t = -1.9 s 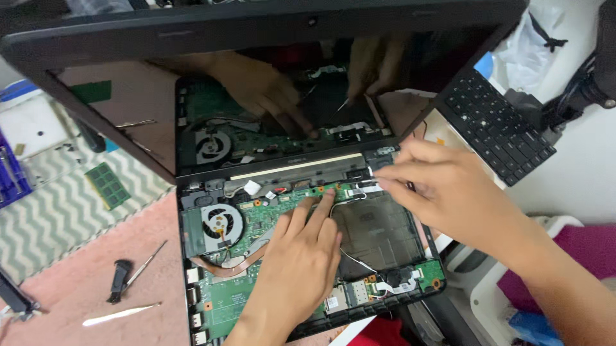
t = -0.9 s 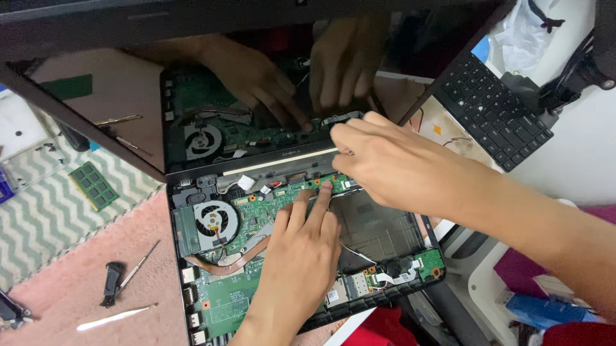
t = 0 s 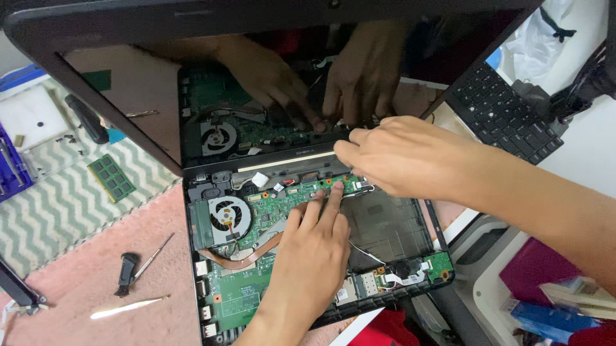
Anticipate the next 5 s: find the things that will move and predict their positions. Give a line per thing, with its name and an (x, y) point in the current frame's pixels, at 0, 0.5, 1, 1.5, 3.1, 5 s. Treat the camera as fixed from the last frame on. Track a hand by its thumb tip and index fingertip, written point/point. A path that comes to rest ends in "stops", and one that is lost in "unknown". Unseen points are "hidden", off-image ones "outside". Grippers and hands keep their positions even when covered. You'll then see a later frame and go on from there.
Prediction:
thin white antenna wire: (364, 253) (363, 252) (362, 251) (343, 235) hidden hidden
left hand: (347, 239)/(338, 234) (345, 242)/(337, 234) (345, 243)/(337, 235) (320, 260)/(302, 271) unknown
right hand: (362, 173)/(365, 165) (344, 174)/(388, 171) (347, 178)/(384, 173) (353, 178)/(367, 168) outside (262, 134)/(236, 62)

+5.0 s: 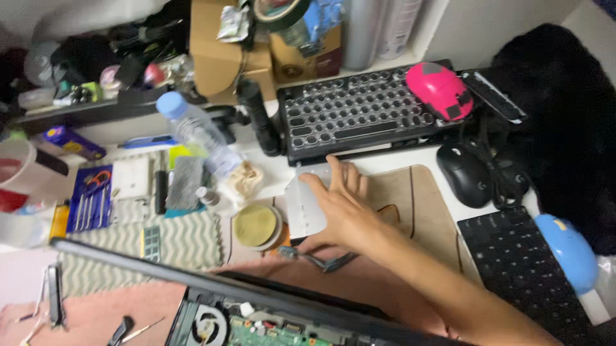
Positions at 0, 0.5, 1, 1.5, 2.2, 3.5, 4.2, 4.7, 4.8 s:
silver optical disc drive: (310, 200) (319, 191) (409, 235) (597, 329) outside outside outside outside outside
right hand: (300, 258)/(306, 182) (342, 213)/(319, 179) (349, 205)/(329, 172) (561, 325)/(599, 304) outside outside outside outside outside

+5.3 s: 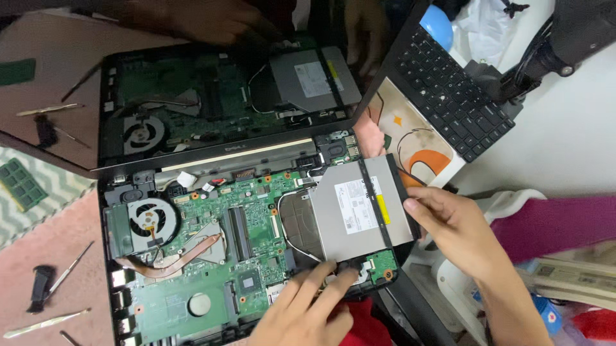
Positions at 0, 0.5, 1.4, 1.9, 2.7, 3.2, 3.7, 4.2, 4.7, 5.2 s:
silver optical disc drive: (362, 209) (359, 199) (363, 199) (369, 195) (361, 202) (354, 208) (352, 205) (336, 205) (338, 203) (346, 204)
thin white antenna wire: (287, 238) (288, 233) (287, 238) (289, 238) (285, 236) (282, 237) (284, 245) (287, 231) (284, 220) (288, 223)
left hand: (343, 311)/(347, 297) (349, 293)/(356, 286) (355, 310)/(348, 312) (357, 307)/(342, 326) (294, 190)/(285, 198) (275, 219)/(273, 211) (289, 295)/(291, 284) (338, 332)/(337, 324) (341, 300)/(336, 297) (342, 302)/(339, 297)
right hand: (409, 209)/(397, 203) (402, 208)/(395, 205) (408, 203)/(395, 195) (412, 202)/(405, 182) (405, 209)/(400, 182) (386, 212)/(378, 186) (382, 210)/(380, 192) (374, 214)/(375, 187) (378, 215)/(375, 183) (380, 220)/(383, 183)

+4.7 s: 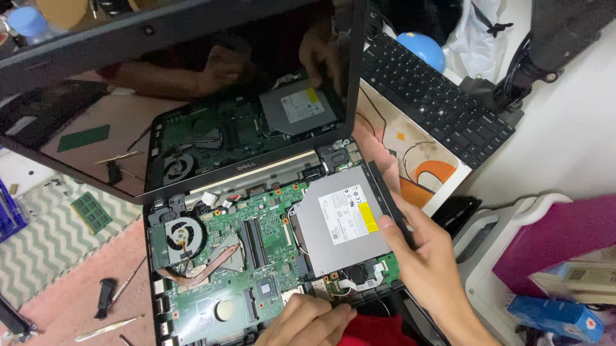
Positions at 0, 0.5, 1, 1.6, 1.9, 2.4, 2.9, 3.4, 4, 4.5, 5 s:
silver optical disc drive: (345, 219) (353, 219) (350, 226) (347, 228) (348, 230) (348, 235) (340, 238) (346, 237) (347, 236) (346, 235) (355, 232)
left hand: (356, 314)/(349, 310) (360, 316)/(353, 311) (354, 331)/(345, 324) outside (243, 329)/(246, 339) (186, 319)/(178, 333) (191, 316)/(183, 333) (195, 319)/(179, 337) (275, 317)/(256, 317) (274, 292)/(257, 301) (282, 288)/(286, 286)
right hand: (382, 226)/(379, 196) (387, 231)/(387, 195) (398, 212)/(387, 212) (373, 236)/(367, 204) (382, 228)/(372, 201) (388, 231)/(388, 217) (387, 227)/(381, 217) (385, 226)/(387, 219) (392, 225)/(385, 213) (390, 225)/(385, 210) (398, 220)/(390, 198)

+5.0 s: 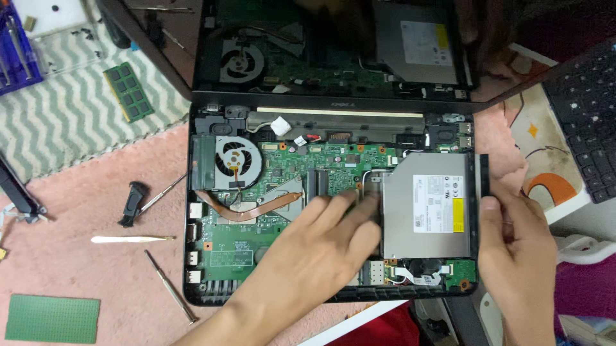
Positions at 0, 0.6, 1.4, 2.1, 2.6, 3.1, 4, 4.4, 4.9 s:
silver optical disc drive: (433, 205) (432, 208) (424, 206) stops
left hand: (349, 238)/(357, 239) (409, 278)/(381, 259) (369, 258)/(364, 275) (348, 267)/(356, 264) (333, 256)/(340, 256) (352, 270)/(326, 261) (359, 280)/(331, 269) (353, 280)/(325, 267) (358, 282)/(331, 266)
right hand: (490, 210)/(485, 182) (487, 215)/(480, 189) (461, 226)/(480, 197) (470, 221)/(477, 201) (514, 217)/(515, 202) (553, 223)/(565, 202) (426, 231)/(418, 206) (396, 208)/(379, 195) (392, 206)/(391, 188)

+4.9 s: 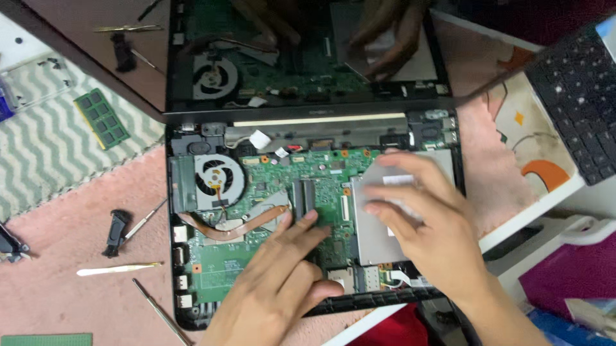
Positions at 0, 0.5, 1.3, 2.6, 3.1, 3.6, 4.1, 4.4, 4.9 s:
thin metal precision screwdriver: (145, 219) (145, 219) (145, 219) (121, 264) (373, 203) (381, 196) (373, 203) (369, 207) (461, 184)
left hand: (345, 291)/(316, 277) (349, 295)/(314, 286) (345, 299)/(308, 290) outside outside/(340, 339) (394, 312)/(353, 309) (386, 318)/(348, 311) (394, 308)/(356, 306) (391, 288)/(362, 299)
right hand: (375, 209)/(372, 191) (442, 221)/(458, 185) (462, 210)/(480, 186) (123, 261)/(126, 265) (343, 223)/(348, 212) (368, 212)/(371, 201) (363, 212)/(361, 208) (365, 214)/(359, 211) (446, 186)/(444, 202)

